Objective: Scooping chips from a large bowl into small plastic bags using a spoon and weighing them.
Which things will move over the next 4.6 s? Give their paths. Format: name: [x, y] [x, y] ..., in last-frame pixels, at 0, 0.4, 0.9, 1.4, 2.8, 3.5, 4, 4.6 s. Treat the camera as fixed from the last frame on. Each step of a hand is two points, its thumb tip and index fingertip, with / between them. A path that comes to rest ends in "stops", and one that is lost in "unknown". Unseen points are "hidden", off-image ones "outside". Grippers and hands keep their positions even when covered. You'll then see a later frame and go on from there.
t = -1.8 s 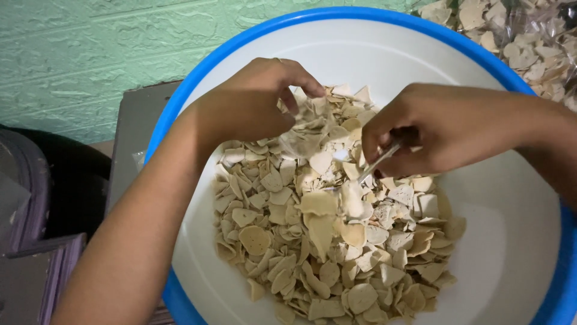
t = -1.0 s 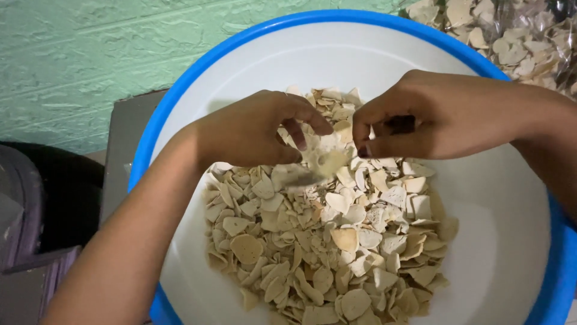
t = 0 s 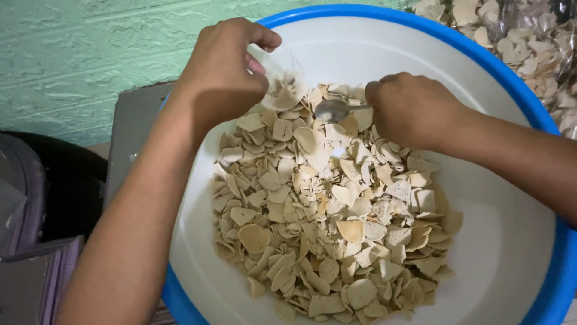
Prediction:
metal spoon: [350, 108] [342, 136] [327, 157] [333, 161] [341, 102] [322, 123] [311, 173] [337, 175]
small clear plastic bag: [281, 83] [286, 88] [293, 95] [292, 102] [284, 91] [289, 54] [287, 65] [292, 109]
left hand: [245, 74]/[270, 44] [254, 80]/[275, 52] [254, 86]/[288, 63] [255, 97]/[291, 68] [244, 80]/[269, 64] [257, 44]/[273, 14] [254, 54]/[278, 22] [263, 98]/[299, 65]
right hand: [390, 110]/[382, 108] [381, 129]/[375, 137] [363, 148]/[357, 154] [359, 146]/[363, 155] [391, 106]/[376, 103] [356, 126]/[330, 129] [360, 160]/[331, 169] [383, 144]/[358, 165]

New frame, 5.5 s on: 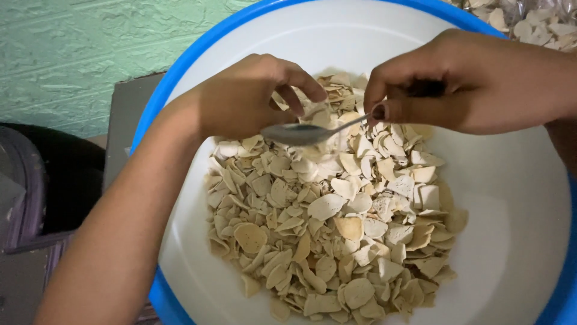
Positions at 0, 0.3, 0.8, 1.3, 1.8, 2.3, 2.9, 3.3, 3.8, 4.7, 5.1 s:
metal spoon: [335, 130] [353, 54] [330, 47] [367, 0] hidden hidden [407, 0] outside [499, 16] outside outside
small clear plastic bag: [311, 126] [298, 104] [315, 119] [349, 93] [340, 97] [315, 39] [314, 38] [327, 38] outside [548, 116] [544, 117]
left hand: [284, 121]/[316, 103] [276, 87]/[292, 81] [286, 115]/[311, 99] [288, 50]/[286, 30] [331, 133]/[348, 59] [333, 93]/[308, 8] [341, 97]/outside [329, 97]/outside [262, 62]/outside [256, 82]/[259, 31] [255, 87]/[258, 34]
right hand: [389, 116]/[381, 127] [409, 49]/[409, 49] [367, 85]/[370, 76] [364, 52]/[363, 52] [370, 37]/[375, 34] outside/[431, 11] [365, 38]/[361, 12] [365, 20]/[355, 23] outside outside/[572, 84] outside

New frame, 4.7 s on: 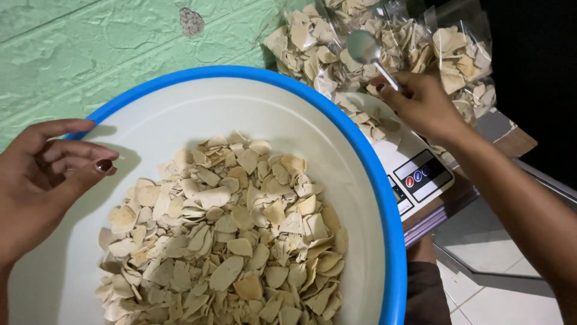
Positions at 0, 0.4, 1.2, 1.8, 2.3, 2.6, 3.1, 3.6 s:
metal spoon: [377, 65] [393, 51] [374, 80] [398, 64] [470, 12] [430, 23] [423, 30] [447, 18]
small clear plastic bag: [368, 116] [366, 117] [365, 113] [361, 90] [431, 44] [400, 61] [396, 66] [401, 67]
left hand: [98, 171]/[84, 125] [100, 174]/[86, 127] [103, 177]/[91, 132] [104, 179]/[94, 134] [109, 180]/[99, 136] [113, 182]/[102, 140] [115, 183]/[105, 141] [116, 181]/[107, 138]
right hand: [384, 92]/[376, 86] [406, 72]/[388, 72] [378, 95]/[386, 93] [390, 86]/[386, 82] [483, 9]/[475, 12] [432, 44]/[429, 42] [422, 46]/[425, 45] [455, 28]/[457, 18]

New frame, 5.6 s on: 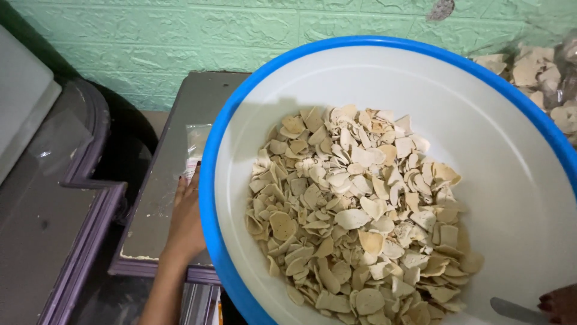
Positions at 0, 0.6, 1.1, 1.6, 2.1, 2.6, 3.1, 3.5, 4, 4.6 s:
metal spoon: hidden outside outside outside outside [513, 2] [476, 64] [452, 64] [440, 74] [426, 79]
small clear plastic bag: [196, 153] [328, 28] [461, 25] [419, 56] [417, 66] [419, 67] [412, 84] [407, 108] [414, 106] [394, 105]
left hand: [238, 204]/[222, 167] [289, 81]/[323, 7] [450, 45]/outside [424, 41]/outside [404, 73]/outside [404, 72]/outside [407, 89]/outside [412, 114]/[442, 50] [415, 134]/[438, 55] [420, 119]/[430, 66]

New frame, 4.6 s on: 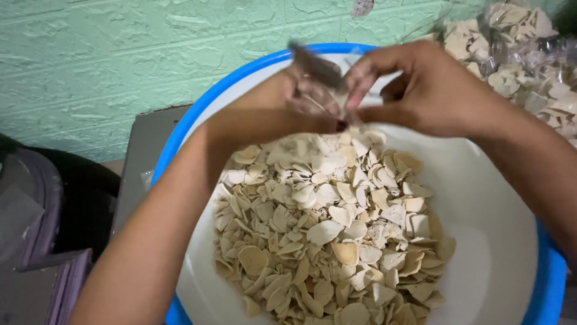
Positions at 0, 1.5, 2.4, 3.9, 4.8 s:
metal spoon: [341, 86] [327, 154] [339, 187] [353, 135] [353, 136]
small clear plastic bag: [317, 117] [305, 101] [293, 123] [300, 109] [305, 110]
left hand: [337, 130]/[342, 73] [318, 112]/[299, 33] [314, 81]/[294, 57] [283, 85]/[297, 88] [289, 109]/[293, 70]
right hand: [360, 117]/[350, 94] [354, 150]/[339, 150] [359, 178]/[347, 184] [382, 125]/[374, 124] [382, 126]/[374, 124]

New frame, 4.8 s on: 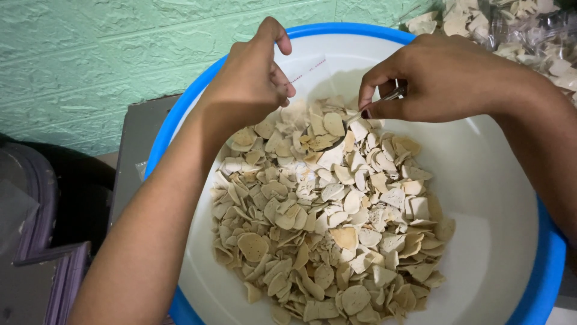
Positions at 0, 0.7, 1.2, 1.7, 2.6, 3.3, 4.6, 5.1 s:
metal spoon: [351, 121] [352, 115] [353, 107] [340, 125] [334, 180] [316, 176] [325, 151] [335, 120]
small clear plastic bag: [300, 95] [311, 120] [310, 134] [314, 134] [302, 124] [307, 120] [305, 125] [310, 129]
left hand: [283, 93]/[286, 51] [297, 112]/[310, 97] [296, 114]/[308, 112] [322, 124]/[323, 110] [283, 90]/[308, 92] [280, 110]/[313, 91] [285, 98]/[319, 95] [285, 98]/[320, 101]
right hand: [381, 109]/[372, 107] [379, 110]/[370, 106] [380, 101]/[377, 95] [367, 112]/[361, 120] [352, 171]/[343, 171] [326, 165]/[320, 166] [350, 144]/[346, 146] [364, 115]/[363, 117]

